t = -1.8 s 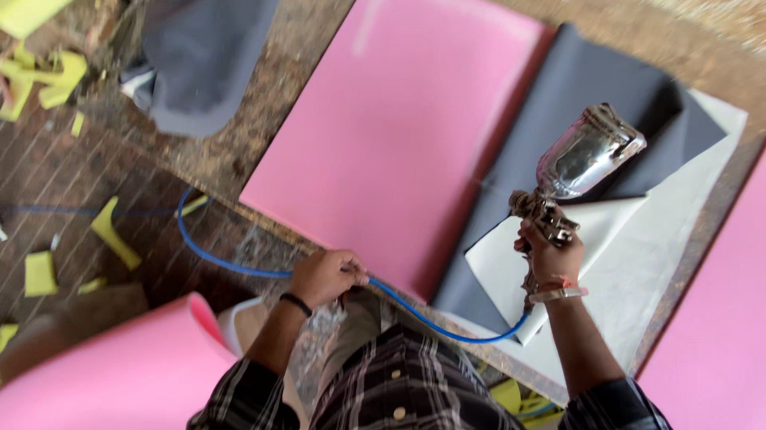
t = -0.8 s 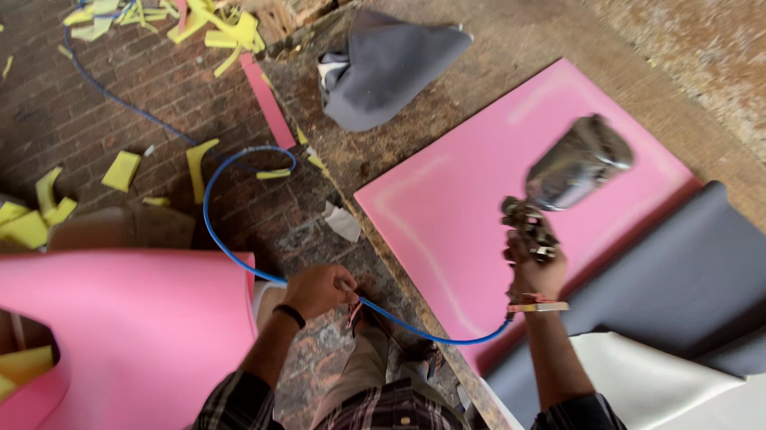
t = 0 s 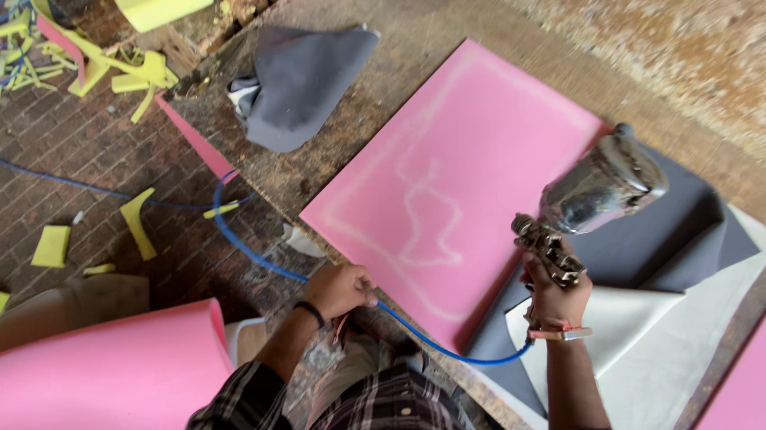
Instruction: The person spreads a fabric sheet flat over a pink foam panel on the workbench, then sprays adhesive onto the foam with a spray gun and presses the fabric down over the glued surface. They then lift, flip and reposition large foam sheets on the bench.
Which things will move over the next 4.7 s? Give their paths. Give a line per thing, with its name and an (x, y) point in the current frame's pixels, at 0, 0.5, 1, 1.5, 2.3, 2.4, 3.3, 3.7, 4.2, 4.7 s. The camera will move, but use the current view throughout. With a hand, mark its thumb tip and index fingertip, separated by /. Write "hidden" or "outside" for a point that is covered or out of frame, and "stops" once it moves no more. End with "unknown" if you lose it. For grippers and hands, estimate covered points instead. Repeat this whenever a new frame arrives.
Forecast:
metal spray gun: (584, 209) (653, 263) (763, 227) (549, 260) (578, 178) (578, 167) outside outside outside outside
blue air hose: (383, 307) (441, 330) (439, 311) (409, 344) (311, 270) (305, 260) (179, 140) (137, 72) (124, 61) (170, 61)
left hand: (376, 302)/(370, 288) (427, 322)/(423, 305) (427, 308)/(419, 297) (403, 336)/(402, 315) (313, 269)/(314, 254) (308, 260)/(311, 247) (168, 138)/(175, 131) (137, 72)/(142, 70) (166, 71)/(173, 72) (249, 84)/(257, 85)
right hand: (529, 256)/(541, 238) (588, 305)/(601, 287) (649, 257)/(676, 238) (512, 309)/(519, 285) (517, 217)/(540, 204) (517, 212)/(544, 199) (282, 39)/(288, 35) outside/(262, 2) (250, 16)/(269, 24) (293, 144)/(300, 146)

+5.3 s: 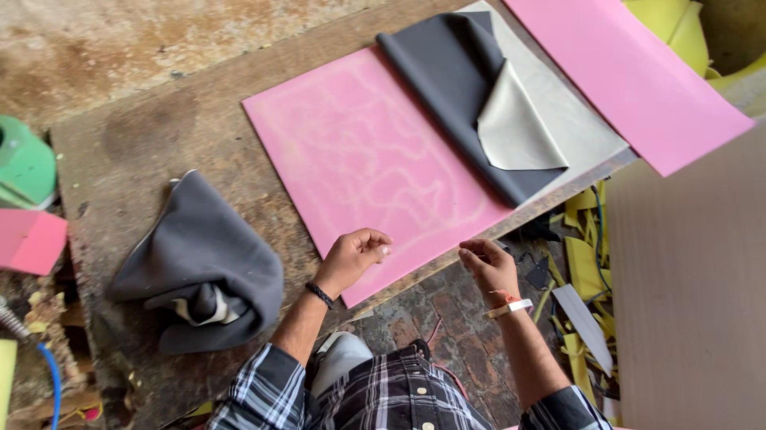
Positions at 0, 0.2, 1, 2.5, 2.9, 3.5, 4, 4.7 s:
grey fabric sheet with white backing: (497, 107) (497, 107) (494, 99) (451, 85) (400, 140) (393, 155) (406, 153) (430, 126)
left hand: (387, 250)/(390, 244) (417, 232)/(420, 226) (488, 166)/(475, 170) (328, 233)/(316, 235) (331, 291)/(322, 295) (339, 287)/(337, 292) (408, 180)/(387, 164) (374, 174)/(353, 161)
right hand: (463, 251)/(463, 246) (476, 234)/(477, 227) (492, 176)/(488, 176) outside (323, 49)/(311, 51) (309, 72)/(294, 69) (334, 88)/(314, 76) (318, 141)/(318, 130)

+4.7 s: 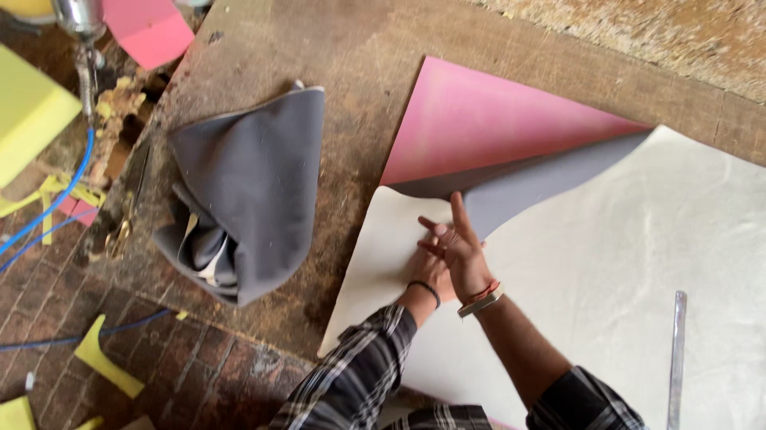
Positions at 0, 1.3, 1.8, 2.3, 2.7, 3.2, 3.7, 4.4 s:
grey fabric sheet with white backing: (574, 275) (562, 225) (545, 266) (545, 266) (545, 266) (545, 266) (545, 266) (531, 241)
left hand: (469, 267)/(463, 233) (475, 127)/(472, 94) (460, 102)/(456, 68) (460, 103)/(454, 71) (520, 243)/(538, 209) (492, 388)/(505, 349) (444, 332)/(436, 297) (501, 397)/(500, 354)
right hand: (441, 225)/(458, 197) (504, 129)/(526, 103) (498, 161)/(507, 129) (583, 152)/(608, 129) (527, 249)/(538, 218) (498, 395)/(507, 361) (494, 394)/(498, 361) outside

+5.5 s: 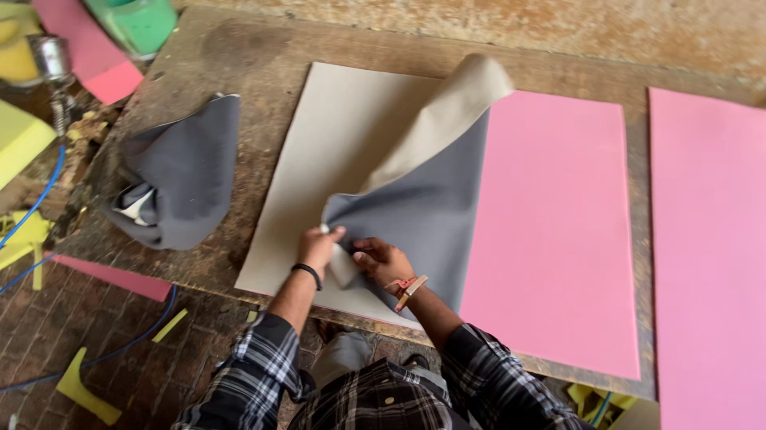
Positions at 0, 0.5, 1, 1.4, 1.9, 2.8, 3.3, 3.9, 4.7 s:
metal spray gun: (53, 72) (53, 72) (53, 72) (53, 72) (68, 75) (178, 107) (545, 207) (583, 129) outside
blue air hose: (36, 205) (36, 205) (36, 205) (36, 205) (36, 205) (121, 256) (300, 301) (349, 264) (460, 306)
grey fabric sheet with white backing: (401, 191) (358, 213) stops
left hand: (343, 228)/(339, 235) (271, 236)/(271, 229) (167, 188)/(180, 188) (107, 185)/(111, 184) (113, 138)/(106, 142) (181, 239)/(195, 218) (285, 302)/(278, 313) (334, 265)/(333, 276) (449, 308)/(450, 320)
right hand: (358, 255)/(359, 247) (306, 235)/(312, 230) (182, 205)/(184, 180) (137, 226)/(138, 188) (150, 225)/(157, 195) (197, 163)/(221, 152) (503, 240)/(513, 239) (530, 172)/(538, 173) (697, 219)/(707, 221)

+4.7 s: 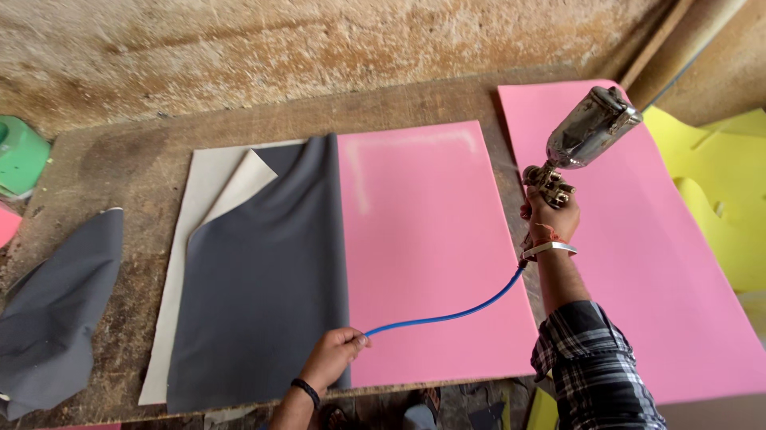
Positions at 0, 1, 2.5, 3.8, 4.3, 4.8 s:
metal spray gun: (578, 146) outside (573, 376) (474, 413) outside (191, 252)
blue air hose: (377, 331) outside (380, 413) outside outside (166, 427)
left hand: (365, 337)/(371, 348) outside (370, 406)/(370, 398) outside/(313, 419) outside outside/(150, 426)
right hand: (532, 187)/(542, 185) (447, 429)/(453, 427) (543, 392)/(558, 378) (470, 394)/(481, 371) outside (258, 285)/(264, 268)

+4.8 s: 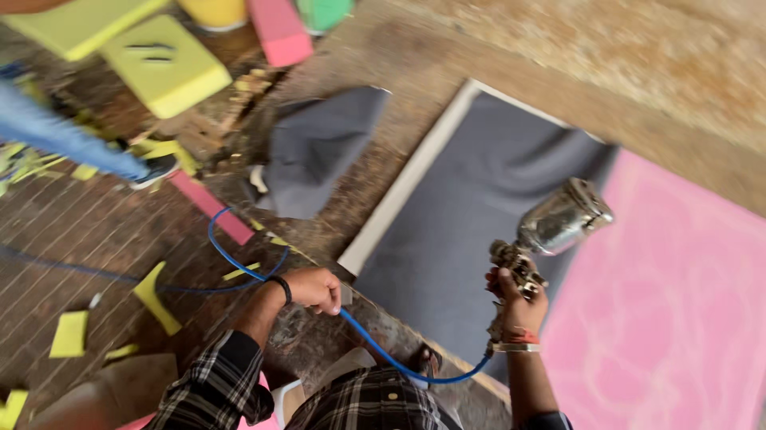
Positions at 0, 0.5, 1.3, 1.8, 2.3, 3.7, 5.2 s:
metal spray gun: (548, 233) (267, 77) (248, 26) (242, 23) (237, 32) hidden hidden
blue air hose: (347, 317) (240, 280) (154, 187) (181, 183) stops
grey fabric sheet with white backing: (473, 221) (473, 221) (473, 221) (473, 221) (493, 259) (504, 280) (517, 269)
left hand: (335, 311)/(335, 305) (285, 182)/(281, 163) (265, 94)/(266, 96) (265, 97)/(253, 79) (372, 217)/(379, 212) outside/(583, 414) (532, 361)/(530, 324)
right hand: (504, 271)/(511, 256) (281, 150)/(295, 132) (316, 159)/(323, 158) (392, 249)/(410, 250) (399, 307)/(407, 297) outside outside

